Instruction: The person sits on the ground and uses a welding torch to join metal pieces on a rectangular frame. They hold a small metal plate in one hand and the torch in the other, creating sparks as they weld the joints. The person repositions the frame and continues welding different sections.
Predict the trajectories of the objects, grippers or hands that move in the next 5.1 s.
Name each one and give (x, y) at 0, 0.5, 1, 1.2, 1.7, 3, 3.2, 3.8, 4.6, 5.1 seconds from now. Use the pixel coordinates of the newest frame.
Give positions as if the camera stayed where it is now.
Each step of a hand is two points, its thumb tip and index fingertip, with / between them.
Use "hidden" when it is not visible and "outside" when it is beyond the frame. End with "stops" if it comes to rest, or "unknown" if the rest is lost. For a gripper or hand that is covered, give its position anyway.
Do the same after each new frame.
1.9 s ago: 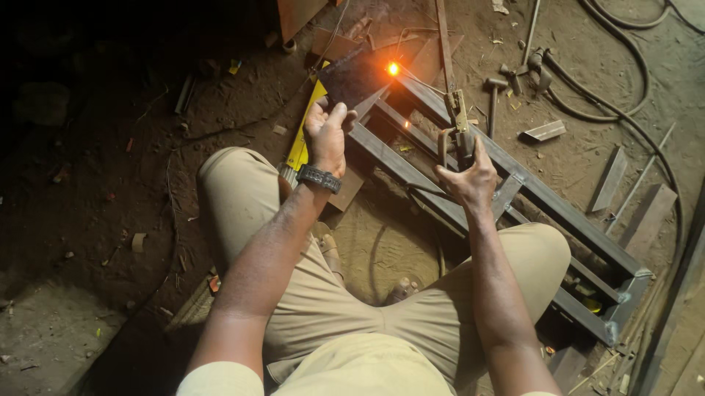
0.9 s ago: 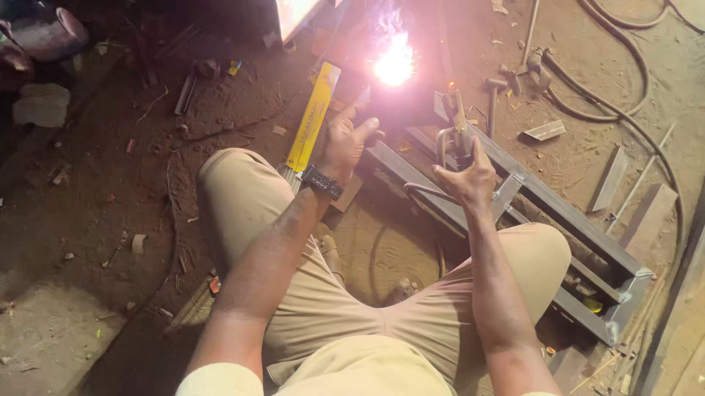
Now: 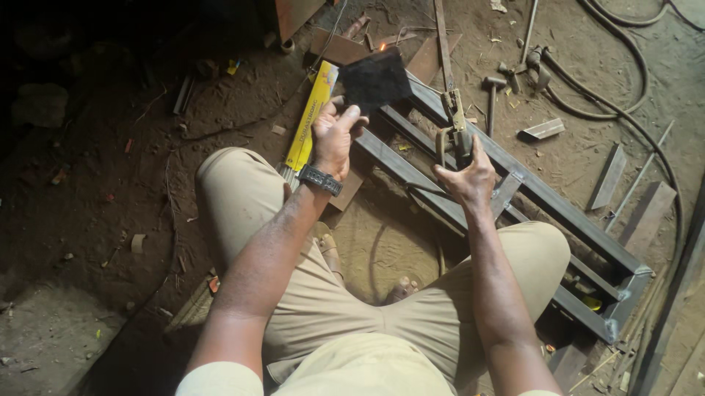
dark rectangular welding glass: (374, 80) (401, 102) (354, 76) (365, 76) (399, 101) (402, 104) (402, 103) (354, 79) (403, 105) (358, 79)
left hand: (356, 108)/(353, 99) (378, 119)/(374, 97) (345, 104)/(339, 94) (350, 105)/(346, 96) (377, 118)/(372, 101) (377, 120)/(374, 98) (377, 121)/(373, 99) (346, 105)/(337, 95) (380, 124)/(376, 105) (349, 107)/(342, 99)

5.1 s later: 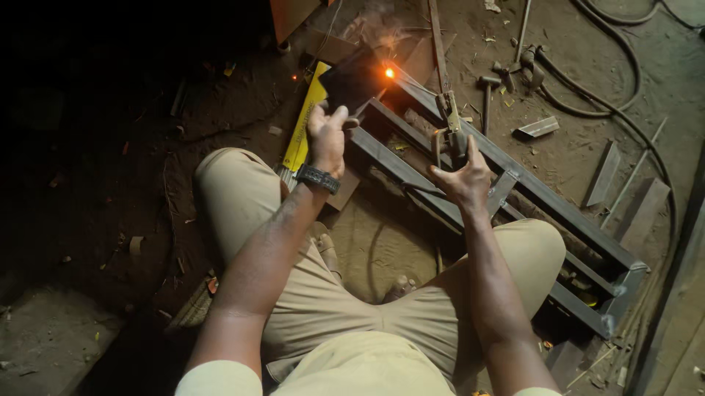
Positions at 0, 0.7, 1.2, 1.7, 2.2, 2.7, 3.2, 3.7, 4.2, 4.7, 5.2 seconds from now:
dark rectangular welding glass: (354, 79) (398, 102) (342, 90) (345, 97) (385, 126) (387, 126) (389, 127) (389, 125) (336, 101) (387, 127) (388, 128)
welding electrode holder (torch): (454, 131) (454, 133) (450, 150) (436, 156) stops
left hand: (344, 107)/(338, 99) (373, 122)/(369, 102) (336, 117)/(330, 108) (337, 129)/(326, 120) (362, 140)/(363, 129) (366, 145)/(367, 128) (366, 144)/(365, 125) (361, 141)/(358, 123) (327, 130)/(321, 121) (362, 143)/(363, 130) (362, 143)/(362, 130)
right hand: (432, 169)/(472, 135) (432, 169)/(466, 135) (429, 184)/(466, 151) (419, 193)/(456, 159) (416, 194)/(447, 162) (415, 196)/(446, 163) (412, 196)/(451, 162) stops

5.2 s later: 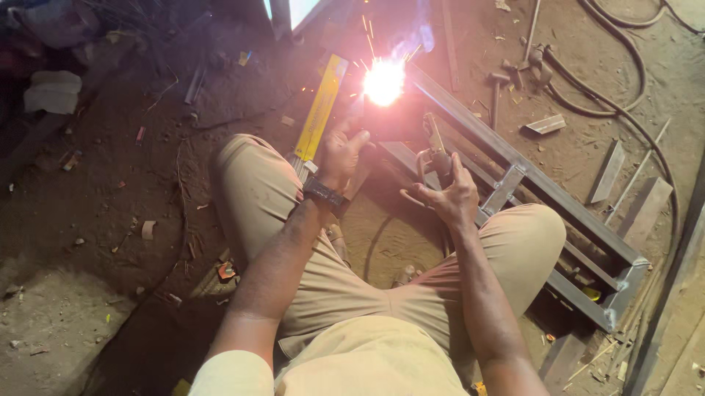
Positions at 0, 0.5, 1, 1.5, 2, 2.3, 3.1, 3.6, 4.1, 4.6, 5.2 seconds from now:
dark rectangular welding glass: (393, 118) (343, 94) (389, 117) (392, 118) (347, 90) (343, 94) (387, 117) (388, 117) (387, 117) (327, 91) (381, 113)
welding electrode holder (torch): (438, 151) (438, 149) (437, 151) (437, 152) (437, 147) (435, 150) (440, 152) (454, 178) (446, 152) (441, 149) (439, 151)
left hand: (368, 133)/(367, 120) (334, 122)/(328, 113) (362, 132)/(364, 121) (366, 133)/(369, 116) (339, 123)/(333, 113) (334, 123)/(327, 115) (363, 136)/(362, 127) (364, 136)/(365, 125) (364, 133)/(364, 123) (325, 121)/(317, 113) (361, 134)/(359, 120)
right hand: (418, 188)/(458, 153) (420, 186)/(458, 152) (419, 189)/(458, 153) (416, 189)/(458, 153) (420, 186)/(458, 150) (418, 188)/(454, 153) (423, 184)/(454, 157) (458, 169)/(452, 176) (424, 181)/(444, 159) (421, 183)/(460, 153) (418, 186)/(450, 158)

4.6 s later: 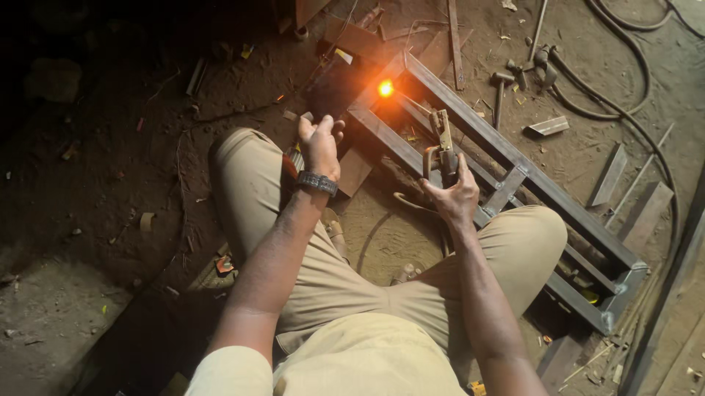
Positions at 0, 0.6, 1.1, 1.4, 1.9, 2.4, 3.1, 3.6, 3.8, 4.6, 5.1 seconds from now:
dark rectangular welding glass: (334, 86) (388, 110) (331, 88) (310, 107) (345, 120) (357, 127) (322, 116) (317, 115) (342, 120) (323, 116) (351, 125)
welding electrode holder (torch): (446, 148) (444, 151) (437, 163) (423, 162) stops
left hand: (331, 117)/(322, 108) (367, 131)/(364, 117) (324, 121)/(317, 111) (306, 139)/(300, 131) (326, 144)/(323, 134) (335, 149)/(336, 137) (315, 144)/(309, 136) (312, 143)/(308, 137) (326, 146)/(322, 135) (318, 145)/(313, 138) (332, 149)/(328, 136)
right hand: (425, 183)/(464, 153) (421, 185)/(454, 158) (419, 199)/(456, 165) (410, 203)/(442, 165) (406, 206)/(437, 166) stops

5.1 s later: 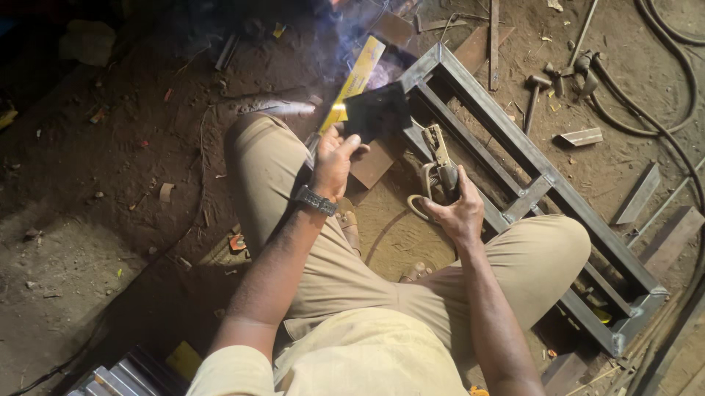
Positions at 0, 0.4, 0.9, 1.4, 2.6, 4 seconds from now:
dark rectangular welding glass: (378, 113) (384, 117) (350, 101) (386, 117) (386, 115) (361, 104)
left hand: (356, 137)/(353, 123) (361, 140)/(361, 128) (342, 131)/(332, 122) (362, 139)/(362, 127) (362, 139)/(360, 128) (348, 132)/(343, 122)

